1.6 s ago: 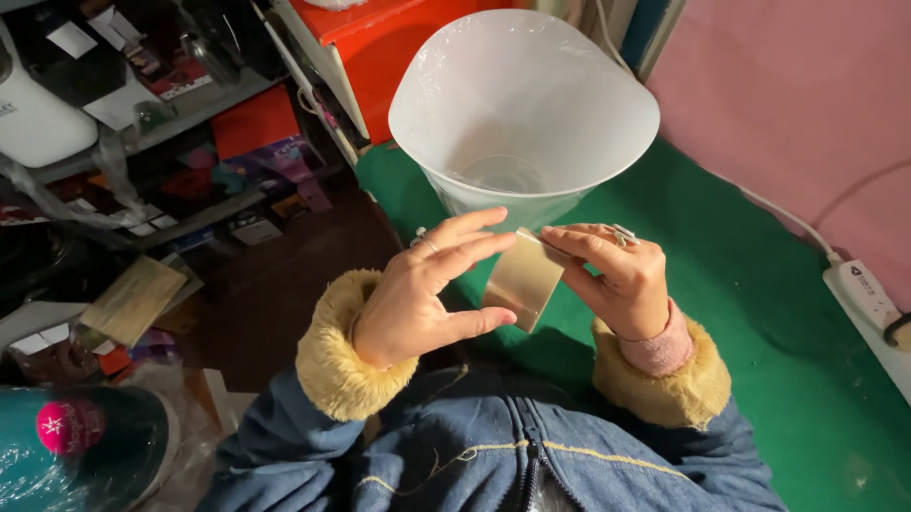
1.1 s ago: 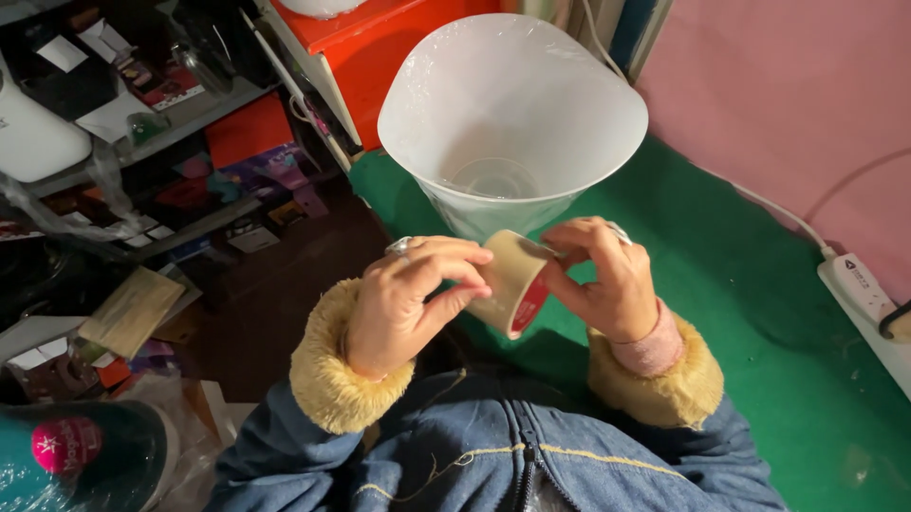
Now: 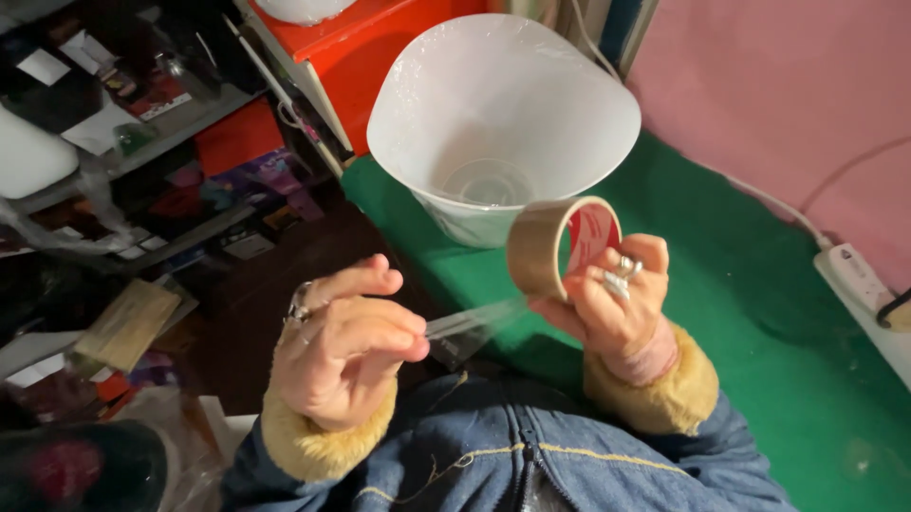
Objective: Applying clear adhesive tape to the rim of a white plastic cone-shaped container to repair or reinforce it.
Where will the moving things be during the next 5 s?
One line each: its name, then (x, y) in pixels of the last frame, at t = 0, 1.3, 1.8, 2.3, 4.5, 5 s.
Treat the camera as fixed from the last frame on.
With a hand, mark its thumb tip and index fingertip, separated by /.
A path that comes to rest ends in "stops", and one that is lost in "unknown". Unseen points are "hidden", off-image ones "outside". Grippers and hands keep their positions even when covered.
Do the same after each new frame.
roll of clear packing tape: (564, 250) (828, 503) (772, 479) (590, 297) (604, 314) (604, 314)
strip of clear tape: (474, 319) hidden hidden hidden (411, 252) outside
right hand: (529, 302)/(567, 292) (627, 430)/(648, 404) (654, 470)/(669, 443) (575, 338)/(599, 335) (571, 456)/(590, 457) (596, 87)/(605, 75)

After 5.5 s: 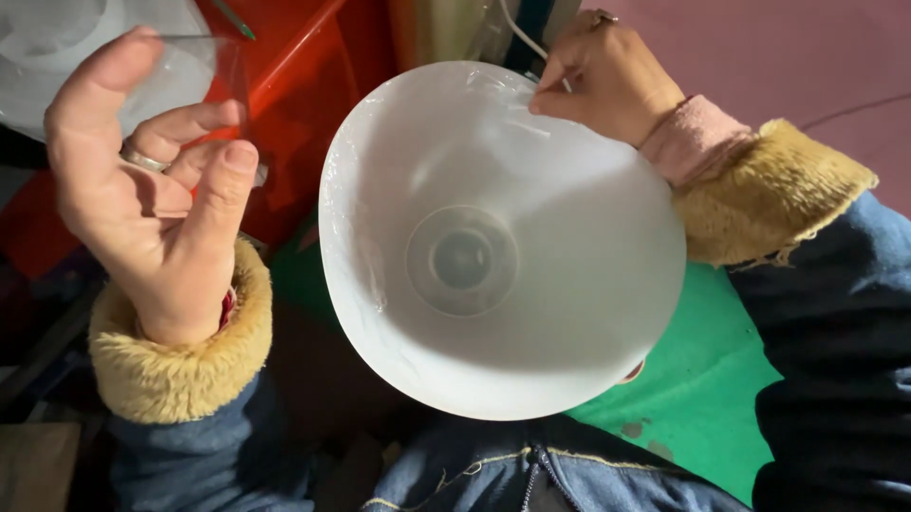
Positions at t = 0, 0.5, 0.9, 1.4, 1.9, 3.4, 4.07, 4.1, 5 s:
strip of clear tape: (228, 78) (272, 111) (274, 115) (272, 121) (253, 125) (317, 195) (357, 167) (359, 154) (307, 252)
left hand: (244, 162)/(145, 85) (285, 181)/(214, 119) (291, 187)/(218, 124) (285, 194)/(213, 136) (272, 206)/(189, 144) (298, 254)/(255, 199) (294, 293)/(230, 184) (290, 293)/(226, 183) (256, 275)/(241, 275)
right hand: (536, 111)/(546, 95) (535, 121)/(547, 105) (542, 120)/(556, 95) (553, 95)/(573, 58) (539, 77)/(538, 69) (542, 155)/(508, 32) (378, 269)/(398, 168) (383, 253)/(398, 172) (385, 204)/(402, 223)

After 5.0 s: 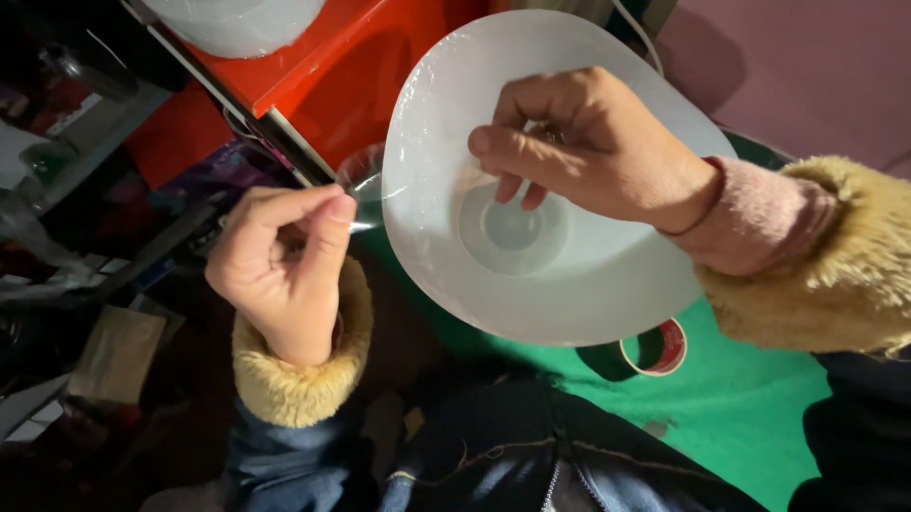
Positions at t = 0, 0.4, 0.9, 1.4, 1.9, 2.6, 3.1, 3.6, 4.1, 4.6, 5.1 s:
white plastic cone-shaped container: (558, 182) (558, 182) (558, 182) (558, 182) (558, 182) (558, 182) (558, 182) (558, 182) (558, 182) (596, 190) (591, 194)
strip of clear tape: (399, 185) (426, 238) (434, 256) (449, 251) (464, 271) (462, 257) hidden hidden hidden hidden hidden
left hand: (347, 200)/(333, 198) (389, 259)/(373, 245) (391, 268)/(383, 251) (392, 277)/(422, 270) (424, 278)/(437, 288) (425, 320)/(442, 307) (462, 290)/(485, 212) (540, 339)/(542, 313) (545, 293)/(532, 293) (561, 304)/(551, 276) (553, 290)/(537, 293)
right hand: (486, 147)/(495, 171) (482, 215)/(506, 237) (490, 245)/(511, 261) (493, 252)/(506, 267) (492, 279)/(505, 292) (491, 219)/(478, 179) (620, 104)/(614, 62) (748, 346)/(748, 303) (648, 321)/(670, 273) (624, 296)/(632, 291) (625, 308)/(632, 304)

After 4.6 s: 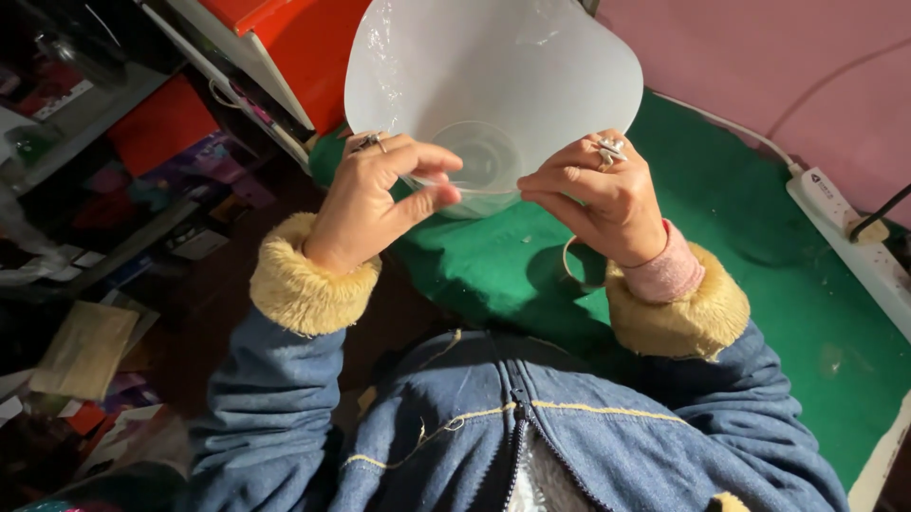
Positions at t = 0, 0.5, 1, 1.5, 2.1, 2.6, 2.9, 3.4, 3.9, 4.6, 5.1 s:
roll of clear packing tape: (587, 263) (587, 263) (587, 263) (587, 263) (587, 263) (587, 263) (587, 263) (587, 263) (587, 263) (587, 263) (570, 253)
white plastic cone-shaped container: (491, 94) (488, 99) (488, 104) (492, 107) (498, 98) (452, 82) (446, 78) (446, 77) (440, 85) (431, 77) (443, 90)
left hand: (461, 193)/(452, 168) (456, 184)/(445, 191) (453, 194)/(444, 203) (461, 214)/(444, 194) (461, 208)/(474, 197) (364, 135)/(365, 130) (362, 121)/(355, 121) (397, 152)/(362, 126) (418, 168)/(403, 170) (348, 118)/(337, 124) (321, 150)/(327, 146)
right hand: (526, 196)/(526, 184) (526, 206)/(526, 195) (529, 212)/(532, 205) (535, 215)/(534, 203) (527, 193)/(523, 188) (586, 166)/(597, 128) (502, 152)/(504, 120) (503, 164)/(508, 147) (501, 179)/(504, 160) (626, 129)/(608, 109) (586, 281)/(585, 280)

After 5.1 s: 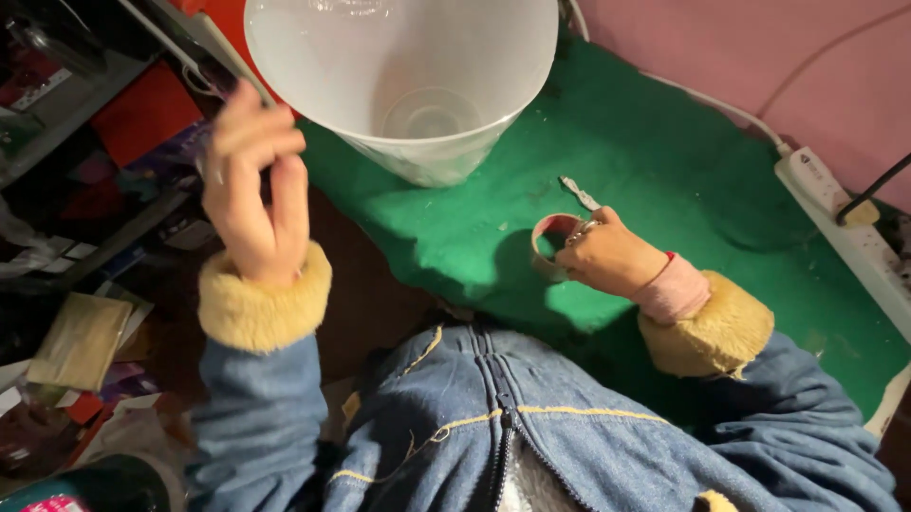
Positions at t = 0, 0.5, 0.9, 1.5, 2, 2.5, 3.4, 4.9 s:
roll of clear packing tape: (558, 243) (449, 254) (443, 250) (441, 245) (444, 229) (438, 238) (422, 282) (433, 297)
left hand: (290, 148)/(296, 143) (469, 317)/(410, 206) (457, 293)/(416, 226) (455, 289)/(444, 263) (446, 273)/(433, 257) (440, 287)/(433, 277) (444, 310)/(400, 254) (452, 335)/(419, 260)
right hand: (575, 271)/(574, 270) (490, 292)/(489, 276) (485, 301)/(476, 284) (483, 290)/(470, 275) (474, 281)/(473, 262) (476, 285)/(466, 267) (486, 305)/(470, 244) (477, 292)/(471, 255)

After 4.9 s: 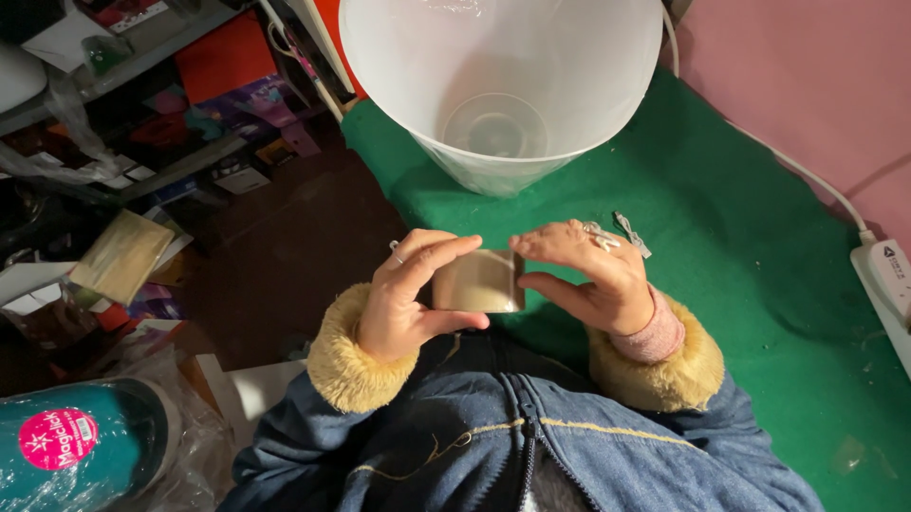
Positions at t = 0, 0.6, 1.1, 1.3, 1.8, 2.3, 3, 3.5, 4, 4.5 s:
roll of clear packing tape: (478, 280) (471, 285) (468, 282) (462, 271) (461, 268) (462, 270) (470, 289) (464, 300) stops
left hand: (489, 322)/(473, 240) (495, 329)/(473, 252) (494, 324)/(469, 244) (490, 308)/(457, 233) (492, 299)/(457, 231) (494, 301)/(462, 236) (472, 325)/(468, 237) (479, 343)/(470, 254) (479, 341)/(463, 256) (479, 346)/(458, 260)
right hand: (522, 285)/(527, 246) (517, 288)/(535, 236) (518, 280)/(522, 244) (507, 311)/(510, 270) (513, 292)/(504, 277) (512, 292)/(506, 279) (519, 288)/(534, 266) (513, 302)/(519, 281) (513, 303)/(514, 271) (515, 301)/(538, 272)

